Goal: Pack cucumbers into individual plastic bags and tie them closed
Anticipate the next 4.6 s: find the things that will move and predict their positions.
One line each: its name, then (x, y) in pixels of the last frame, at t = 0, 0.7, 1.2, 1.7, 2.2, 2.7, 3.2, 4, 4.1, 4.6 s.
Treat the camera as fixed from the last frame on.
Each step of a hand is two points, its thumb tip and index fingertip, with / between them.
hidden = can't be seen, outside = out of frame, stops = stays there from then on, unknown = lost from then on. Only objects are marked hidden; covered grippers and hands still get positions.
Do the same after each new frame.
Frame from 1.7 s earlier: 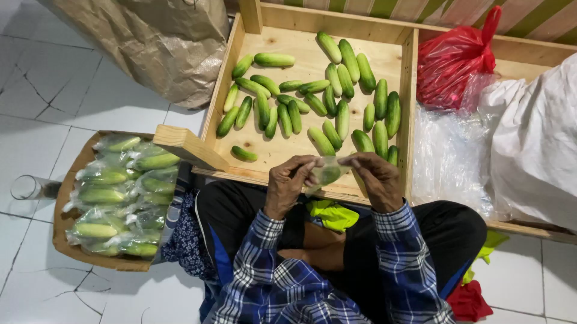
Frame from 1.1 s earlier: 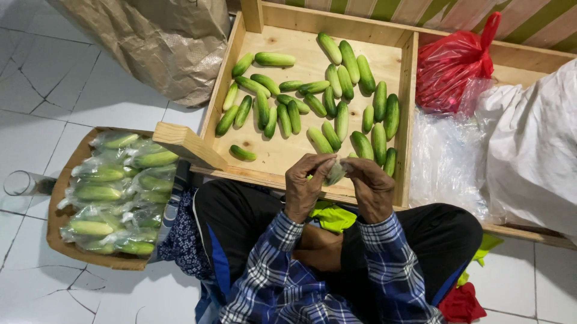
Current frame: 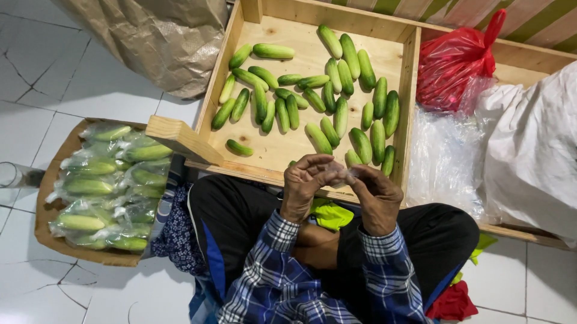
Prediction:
cucumber in clear plastic bag: (338, 178) (334, 194) (336, 189) (337, 186) (338, 186) (339, 181) (341, 182) (338, 180) (337, 179) (320, 172)
left hand: (334, 171)/(332, 158) (347, 189)/(338, 161) (342, 190)/(345, 187) (337, 180)/(340, 186) (342, 183)/(342, 173) (337, 172)/(338, 175) (342, 180)/(344, 181) (344, 178)/(343, 177) (342, 174)/(341, 172) (305, 167)/(317, 183)
right hand: (347, 177)/(355, 166) (335, 199)/(339, 178) (347, 187)/(352, 177) (347, 181)/(348, 174) (351, 180)/(354, 171) (343, 181)/(350, 166) (348, 177)/(350, 171) (345, 179)/(349, 172) (344, 175)/(351, 167) (332, 180)/(334, 175)

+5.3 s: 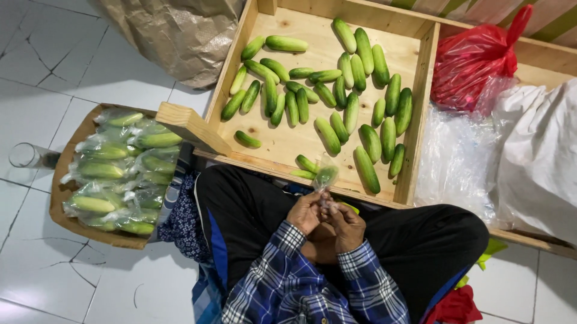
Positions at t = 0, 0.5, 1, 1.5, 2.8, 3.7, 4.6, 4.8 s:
cucumber in clear plastic bag: (325, 177) (330, 176) (319, 171) (308, 166) (312, 172) stops
left hand: (324, 189)/(327, 191) (329, 184)/(327, 182) (322, 173)/(326, 170) (306, 162)/(307, 159) (306, 169)/(303, 164) (309, 168)/(307, 163) stops
right hand: (333, 208)/(333, 205) (331, 198)/(333, 195) (329, 178)/(324, 174) (314, 162)/(313, 159) (311, 165)/(316, 163) (306, 173)/(309, 163) (309, 170)/(310, 165) (312, 166)/(311, 165)

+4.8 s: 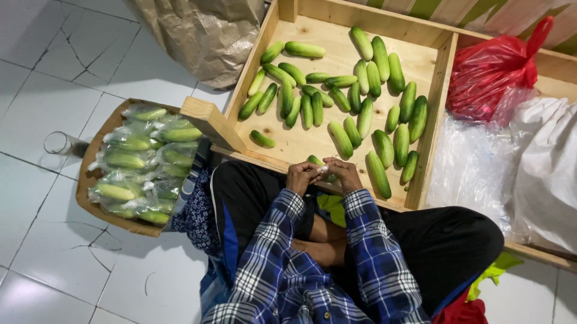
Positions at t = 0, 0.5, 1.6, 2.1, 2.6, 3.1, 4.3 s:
left hand: (322, 171)/(322, 167) (319, 170)/(319, 167) (325, 166)/(326, 165) (322, 168)/(320, 164) (322, 172)/(322, 169) (325, 176)/(327, 181) (317, 173)/(326, 164)
right hand: (323, 168)/(323, 167) (317, 174)/(320, 165) (324, 170)/(327, 162) (327, 169)/(331, 158) (326, 175)/(330, 170) (319, 183)/(320, 182) (330, 168)/(330, 166)

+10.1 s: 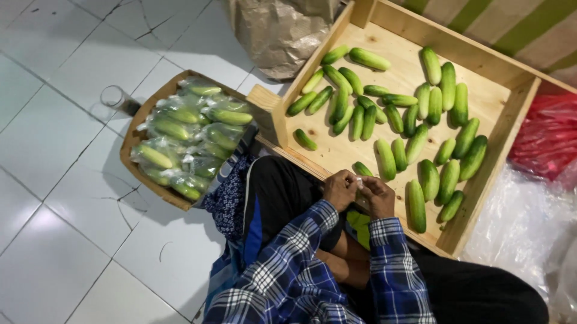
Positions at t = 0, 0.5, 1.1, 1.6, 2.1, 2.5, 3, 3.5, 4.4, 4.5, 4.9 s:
cucumber in clear plastic bag: (360, 191) (356, 189) (352, 186) (282, 180) (183, 125) (178, 117) stops
left hand: (356, 183)/(354, 181) (355, 184)/(352, 185) (349, 185)/(349, 184) (269, 176)/(268, 177) (193, 122)/(191, 123) (196, 119)/(196, 121) (198, 119)/(197, 119) (196, 126)/(192, 119) (324, 162)/(328, 156) (333, 156)/(336, 148) (351, 148)/(361, 129)
right hand: (356, 186)/(362, 177) (353, 188)/(356, 177) (354, 187)/(352, 175) (289, 191)/(294, 169) (228, 149)/(231, 127) (229, 151)/(231, 141) (228, 151)/(232, 139) (233, 159)/(230, 142) (306, 188)/(312, 176) (334, 180)/(339, 171) (358, 153)/(354, 136)

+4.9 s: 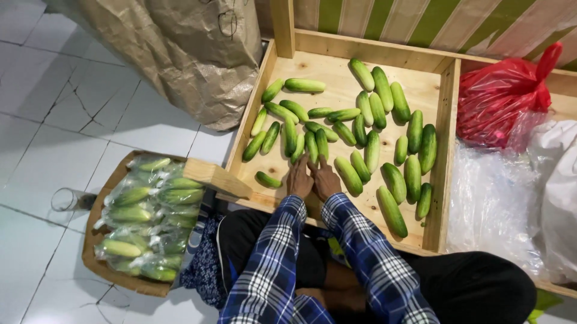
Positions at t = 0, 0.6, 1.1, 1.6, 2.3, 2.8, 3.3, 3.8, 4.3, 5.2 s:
neon yellow cloth: (335, 247) (335, 247) (335, 247) (346, 249) (364, 266) (334, 283) (367, 248) (351, 276) (371, 272) (375, 279)
green cucumber with pale tip: (311, 147) (321, 165) (346, 199) (330, 208) (336, 232) (343, 236) (343, 257) (359, 247) (359, 255) (368, 258)
left hand: (306, 173)/(309, 153) (319, 192)/(329, 171) (340, 206)/(352, 194) (331, 201)/(323, 187) (335, 220)/(339, 207) (342, 226)/(349, 217) (344, 233)/(352, 224) (352, 240)/(358, 234) (356, 241)/(361, 232) (359, 242)/(370, 239)
right hand: (314, 176)/(306, 161) (324, 187)/(323, 177) (348, 211)/(340, 210) (345, 256)/(344, 243) (365, 275)/(378, 260) (348, 288)/(336, 277) (373, 268)/(379, 258) (367, 285)/(373, 271) (381, 284)/(382, 271) (378, 299)/(383, 286)

